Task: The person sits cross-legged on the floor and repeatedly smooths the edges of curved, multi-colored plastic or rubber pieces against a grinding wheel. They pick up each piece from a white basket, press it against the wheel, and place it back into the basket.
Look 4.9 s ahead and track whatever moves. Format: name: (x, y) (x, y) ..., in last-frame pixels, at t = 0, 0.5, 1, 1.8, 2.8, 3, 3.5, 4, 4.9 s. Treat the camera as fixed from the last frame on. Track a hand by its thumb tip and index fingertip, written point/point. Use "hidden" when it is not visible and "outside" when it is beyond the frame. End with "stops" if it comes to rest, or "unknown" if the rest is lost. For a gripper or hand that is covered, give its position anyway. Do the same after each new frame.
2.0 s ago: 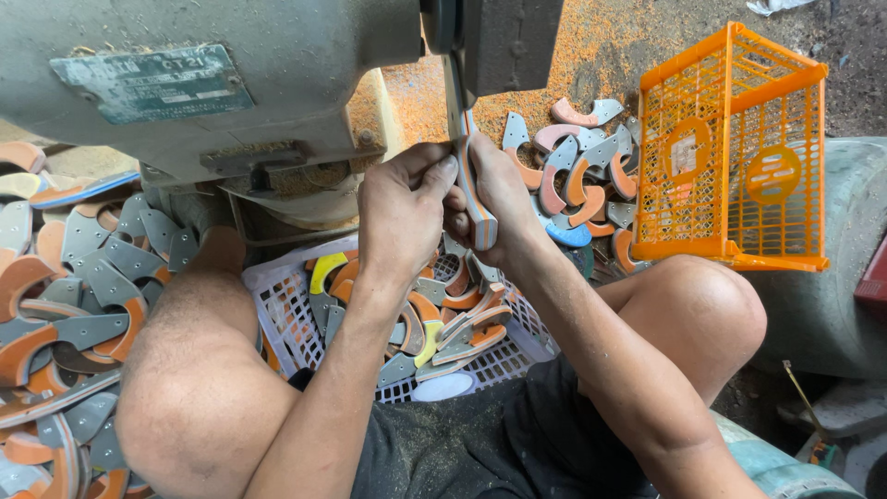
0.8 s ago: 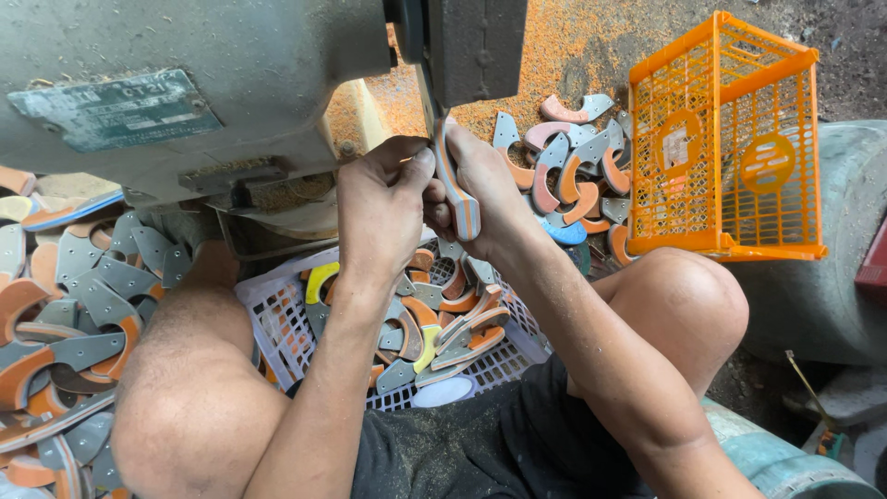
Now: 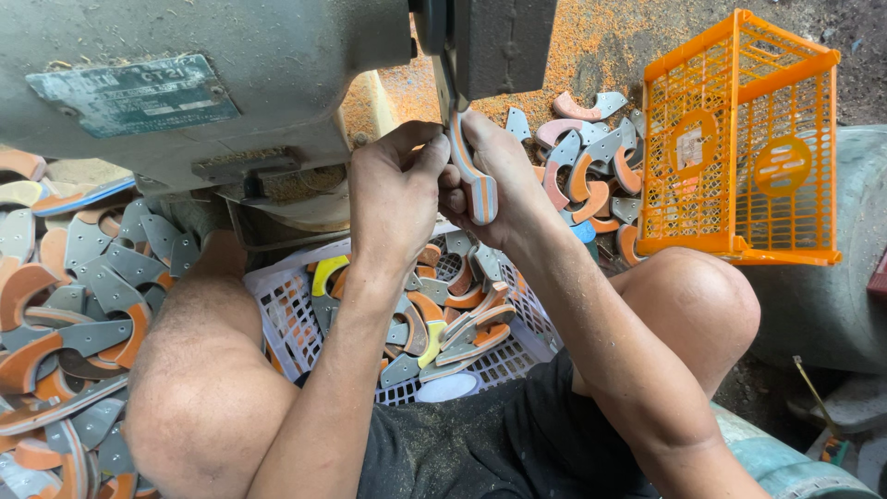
curved orange and gray layered piece: (457, 132) (458, 127) (456, 119) (453, 187) (449, 122) (449, 120) (448, 119) (426, 155) hidden
left hand: (441, 137)/(455, 137) (442, 134)/(456, 134) (437, 133)/(451, 139) (480, 230)/(466, 216) (450, 162)/(445, 187) (444, 153)/(441, 186) (444, 145)/(443, 179) (446, 169)/(415, 168) outside
right hand: (458, 112)/(442, 147) (458, 101)/(442, 144) (460, 97)/(448, 139) (438, 235)/(441, 259) (431, 167)/(434, 197) (429, 162)/(432, 190) (428, 153)/(432, 184) (410, 217)/(417, 242) (402, 285)/(393, 278)

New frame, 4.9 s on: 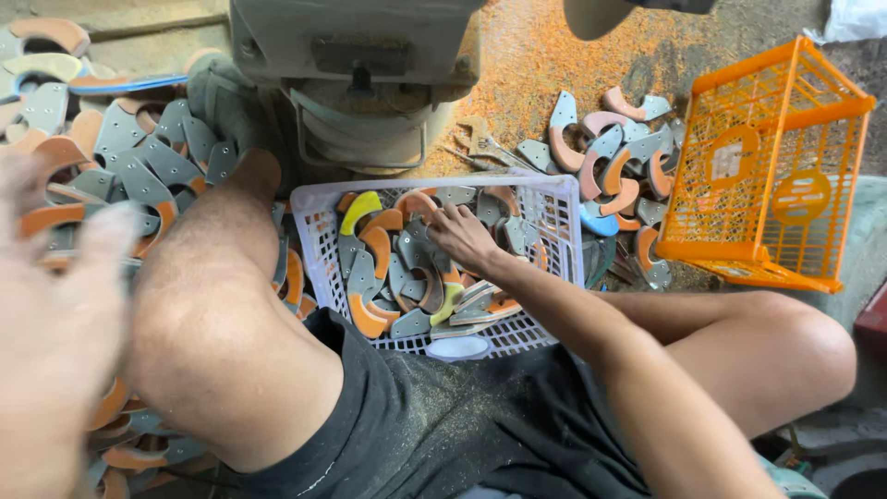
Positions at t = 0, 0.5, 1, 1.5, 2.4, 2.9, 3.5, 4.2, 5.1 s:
curved orange and gray layered piece: hidden (532, 179) (575, 137) (586, 119) (588, 114) (589, 107) (587, 100) (590, 91) (592, 73)
left hand: (146, 192)/(83, 141) (569, 168)/(537, 145) (560, 123)/(560, 171) (577, 150)/(586, 175) (581, 142)/(589, 169) (579, 136)/(588, 163) (578, 123)/(588, 150) (575, 112)/(586, 142) (571, 94)/(582, 126)
right hand: (441, 237)/(433, 228) (514, 238)/(520, 193) (542, 175)/(535, 203) (548, 167)/(547, 199) (548, 163)/(549, 189) (550, 153)/(549, 182) (552, 142)/(546, 172) (553, 133)/(548, 162) (554, 112)/(539, 135)

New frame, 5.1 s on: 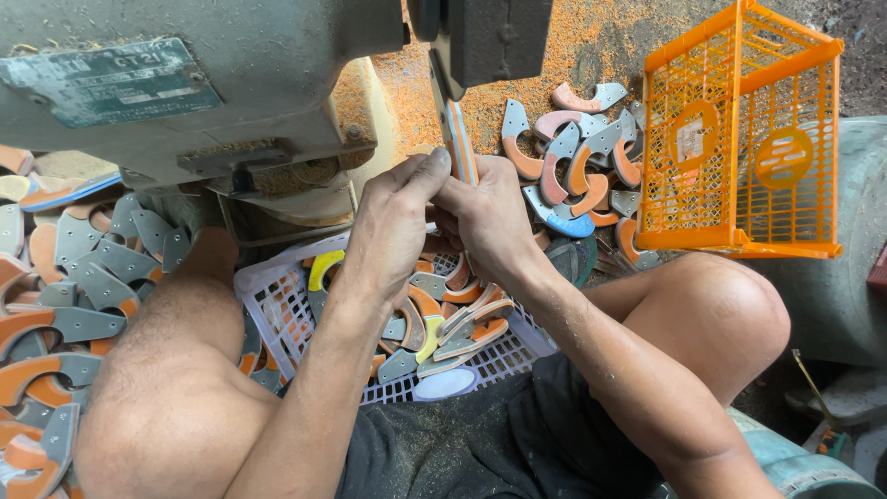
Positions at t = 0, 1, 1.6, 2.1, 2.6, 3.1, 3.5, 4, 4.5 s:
curved orange and gray layered piece: (456, 128) (453, 152) (471, 196) (466, 186) (464, 180) (462, 177) (463, 172) (462, 164) (463, 151)
left hand: (436, 155)/(464, 176) (429, 162)/(444, 168) (459, 201)/(472, 192) (455, 198)/(468, 187) (455, 191)/(467, 175) (453, 187)/(463, 173) (455, 184)/(467, 178) (453, 178)/(465, 182) (453, 165)/(462, 178)
right hand: (429, 171)/(424, 194) (430, 207)/(429, 221) (480, 174)/(454, 209) (477, 161)/(454, 207) (475, 152)/(456, 203) (473, 150)/(454, 199) (469, 150)/(453, 193) (465, 142)/(451, 178) (466, 132)/(451, 169)

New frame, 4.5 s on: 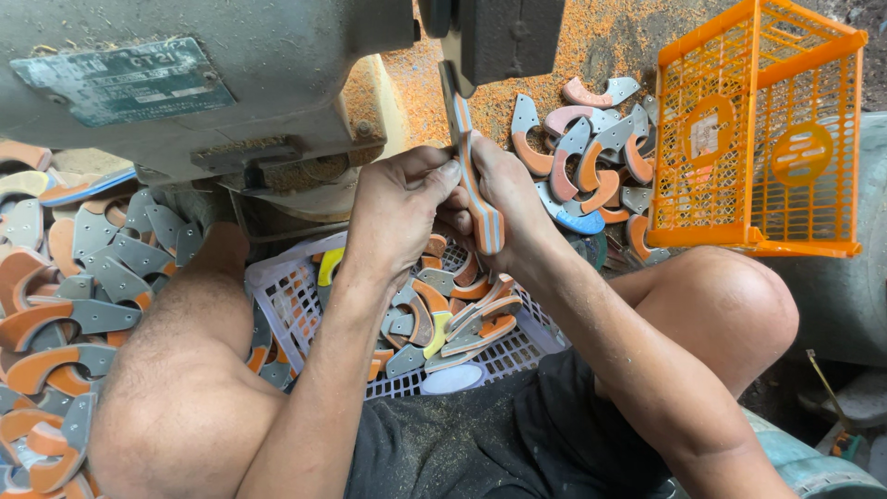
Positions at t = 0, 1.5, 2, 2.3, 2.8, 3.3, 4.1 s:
curved orange and gray layered piece: (466, 152) (464, 140) (460, 142) (475, 194) (472, 196) (467, 176) (467, 160)
left hand: (456, 167)/(465, 179) (447, 151)/(458, 151) (449, 160)/(454, 164) (462, 207)/(468, 212) (464, 209)/(468, 215) (458, 188)/(466, 194) (457, 170)/(466, 175)
right hand: (469, 133)/(454, 171) (464, 112)/(451, 155) (465, 127)/(447, 166) (483, 168)/(460, 212) (486, 167)/(458, 220) (480, 150)/(459, 204) (481, 131)/(457, 182)

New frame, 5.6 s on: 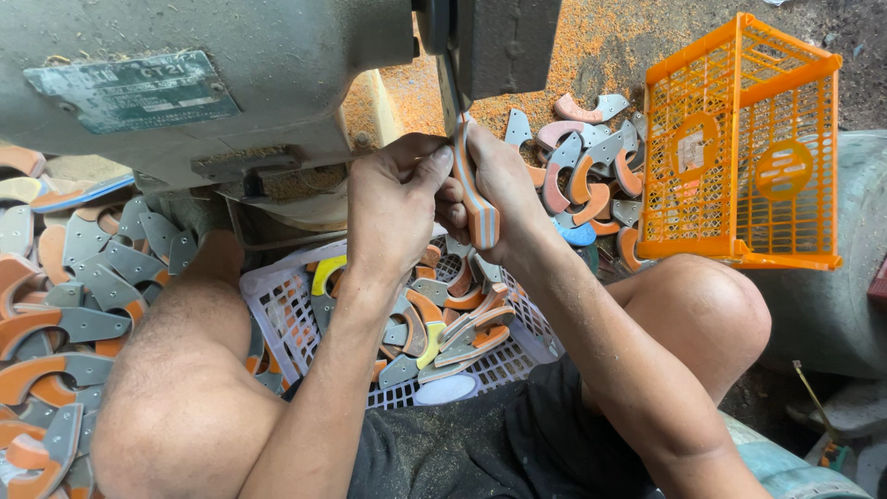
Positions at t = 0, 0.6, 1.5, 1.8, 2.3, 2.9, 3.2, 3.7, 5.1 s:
curved orange and gray layered piece: (462, 146) (461, 142) (459, 136) (459, 133) (460, 121) (465, 189) (471, 183) (465, 158) (452, 154)
left hand: (446, 152)/(460, 157) (447, 146)/(458, 151) (443, 134)/(456, 139) (443, 132)/(455, 136) (445, 139)/(453, 147) (480, 228)/(475, 200) (492, 240)/(484, 240) (479, 210)/(472, 219) (444, 176)/(452, 200)
right hand: (466, 115)/(447, 161) (467, 111)/(449, 164) (462, 109)/(445, 151) (458, 98)/(446, 150) (462, 97)/(442, 136) (445, 244)/(445, 259) (456, 237)/(452, 248) (450, 215)/(450, 237) (431, 204)/(434, 230)

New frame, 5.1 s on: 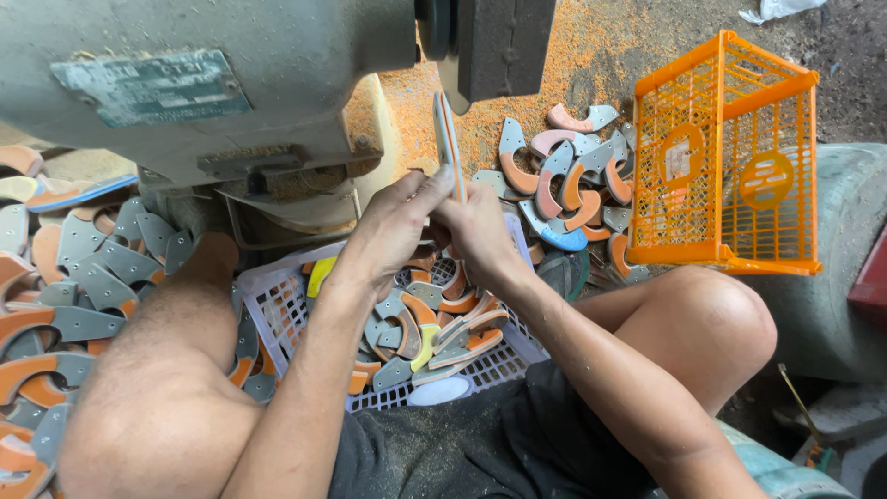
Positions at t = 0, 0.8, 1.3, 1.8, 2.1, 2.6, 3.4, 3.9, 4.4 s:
curved orange and gray layered piece: hidden hidden hidden (420, 279) (439, 235) (471, 191) (471, 185) stops
right hand: (429, 198)/(431, 222) (355, 354)/(348, 321) (383, 320)/(366, 311) (447, 287)/(451, 237) (428, 287)/(446, 262) (450, 233)/(447, 253) (450, 230)/(455, 258) (450, 226)/(452, 254) (449, 221)/(447, 250)

